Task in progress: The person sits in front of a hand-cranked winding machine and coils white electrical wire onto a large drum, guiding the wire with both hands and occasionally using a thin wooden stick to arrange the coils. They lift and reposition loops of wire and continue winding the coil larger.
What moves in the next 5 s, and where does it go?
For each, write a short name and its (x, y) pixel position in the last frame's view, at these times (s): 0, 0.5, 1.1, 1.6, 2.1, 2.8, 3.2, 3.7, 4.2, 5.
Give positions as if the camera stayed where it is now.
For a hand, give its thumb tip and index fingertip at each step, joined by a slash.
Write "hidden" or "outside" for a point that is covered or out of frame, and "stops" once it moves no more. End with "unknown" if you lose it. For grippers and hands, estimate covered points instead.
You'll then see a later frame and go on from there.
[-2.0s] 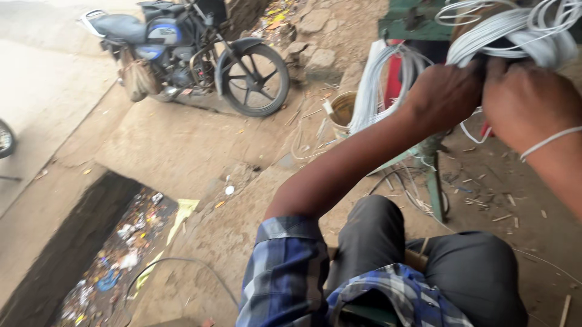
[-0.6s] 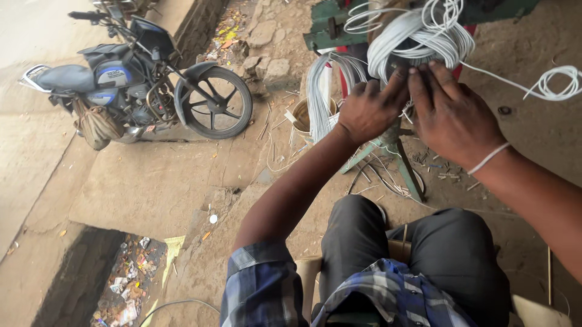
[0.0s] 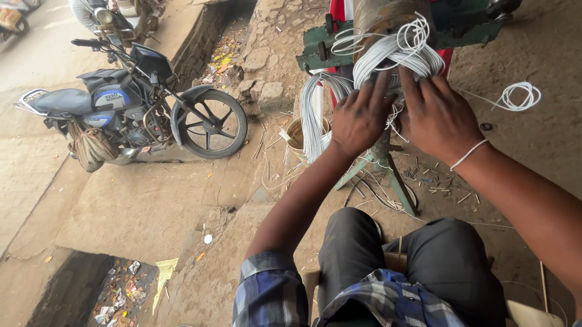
left hand: (393, 102)/(385, 71) (390, 104)/(390, 76) (384, 95)/(379, 90) (384, 110)/(388, 87) (388, 111)/(382, 90) (383, 89)/(380, 88) (383, 85)/(371, 76) (396, 84)/(376, 63) (387, 93)/(365, 71) (377, 107)/(351, 81)
right hand: (409, 113)/(407, 67) (405, 106)/(398, 76) (400, 79)/(404, 77) (399, 114)/(398, 77) (418, 113)/(438, 93) (391, 77)/(395, 68) (397, 72)/(406, 59) (399, 125)/(420, 117) (381, 174)/(394, 164) (396, 80)/(397, 69)

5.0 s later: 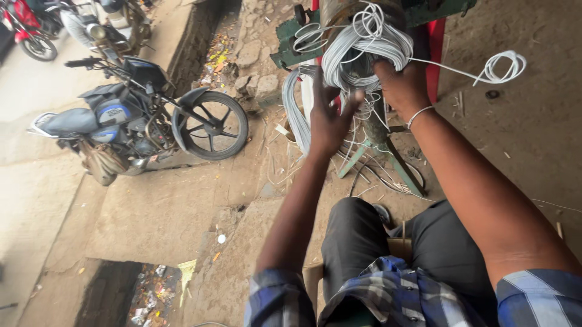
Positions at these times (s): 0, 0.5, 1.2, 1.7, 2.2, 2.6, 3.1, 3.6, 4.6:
small looped bundle of white wire: (366, 105) (361, 107) (342, 107) (350, 101) (350, 98) (351, 98) (357, 97) hidden hidden
left hand: (358, 96)/(329, 71) (347, 108)/(344, 98) (331, 106)/(334, 99) (382, 121)/(361, 120) (344, 93)/(359, 91) (345, 95)/(362, 94) (367, 101)/(359, 82) (360, 98)/(331, 64) (365, 69)/(346, 54)

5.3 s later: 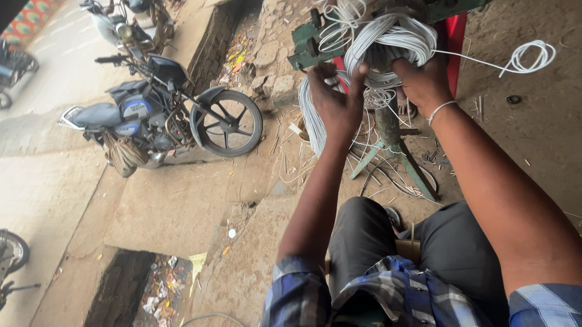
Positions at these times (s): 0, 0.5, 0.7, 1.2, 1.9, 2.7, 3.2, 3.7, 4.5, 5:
long tied coil of white wire: (312, 116) (312, 116) (312, 116) (312, 116) (325, 115) (348, 155) (401, 170) (383, 181) (399, 208) (361, 207)
oval coil of white wire: hidden hidden hidden hidden hidden (327, 112) (327, 112) (327, 119) (323, 173) (288, 171)
left hand: (366, 66)/(335, 61) (384, 68)/(385, 60) (385, 70)/(387, 62) (341, 106)/(331, 94) (315, 67)/(309, 59) (392, 136)/(389, 127) (442, 217)/(439, 206) (416, 230)/(406, 209) (293, 155)/(295, 151) (309, 164)/(310, 154)
right hand: (394, 62)/(394, 52) (388, 63)/(389, 64) (394, 65)/(392, 58) (438, 140)/(451, 138) (397, 206)/(404, 197) (415, 182)/(412, 183) (360, 128)/(368, 112) (335, 94)/(338, 95) (316, 152)/(323, 159) (313, 131)/(330, 136)

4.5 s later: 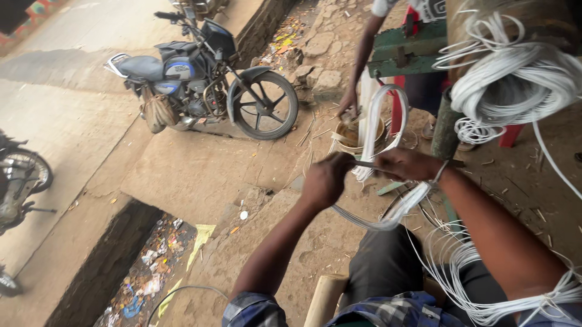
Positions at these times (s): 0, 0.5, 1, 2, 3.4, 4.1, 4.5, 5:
long tied coil of white wire: (496, 277) (445, 260) (431, 256) (418, 246) (400, 266) (413, 273) (403, 275) (417, 281)
oval coil of white wire: (380, 195) (338, 182) (344, 206) (352, 204) (349, 211) (353, 235) (346, 244) (352, 238)
left hand: (348, 166)/(350, 162) (360, 179)/(363, 168) (362, 185)/(358, 185) (344, 191)/(340, 181) (340, 191)/(346, 182) (356, 228)/(360, 211) (340, 223)/(335, 215) (346, 220)/(354, 205)
right hand: (369, 167)/(374, 176) (372, 144)/(387, 153) (378, 155)/(382, 162) (395, 158)/(400, 162) (366, 193)/(361, 180) (374, 209)/(367, 222) (374, 215)/(378, 223) (379, 213)/(372, 221)

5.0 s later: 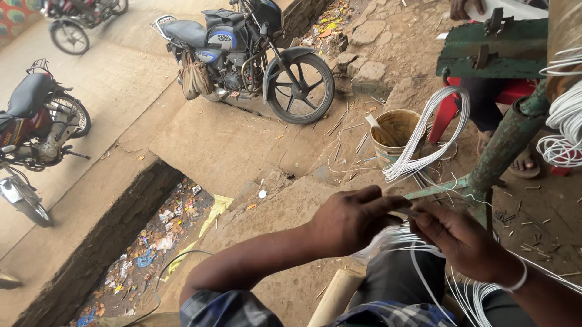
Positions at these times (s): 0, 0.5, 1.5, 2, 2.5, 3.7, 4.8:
long tied coil of white wire: (482, 298) (484, 283) (534, 310) outside outside outside outside
oval coil of white wire: (405, 238) (417, 245) (457, 146) (460, 136) (456, 162) (452, 155) (452, 155)
left hand: (389, 218)/(401, 204) (399, 240)/(403, 225) (449, 102)/(456, 93) (446, 93)/(448, 88) (433, 173)/(446, 162) outside outside
right hand: (421, 217)/(410, 223) (426, 236)/(431, 262) (484, 131)/(499, 107) (443, 172)/(442, 164) (368, 278)/(368, 267) (359, 323)/(372, 317) outside

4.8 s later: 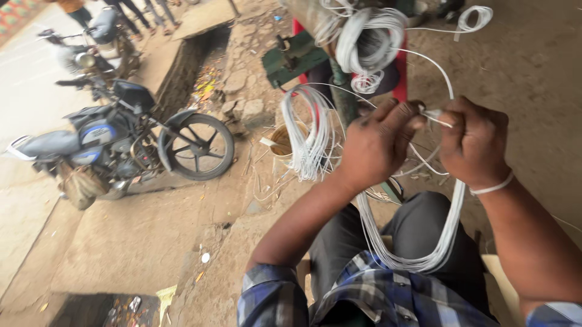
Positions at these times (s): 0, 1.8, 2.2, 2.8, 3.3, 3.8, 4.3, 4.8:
long tied coil of white wire: (411, 200) hidden hidden (413, 219) (426, 215) (396, 225) (383, 220) (381, 217)

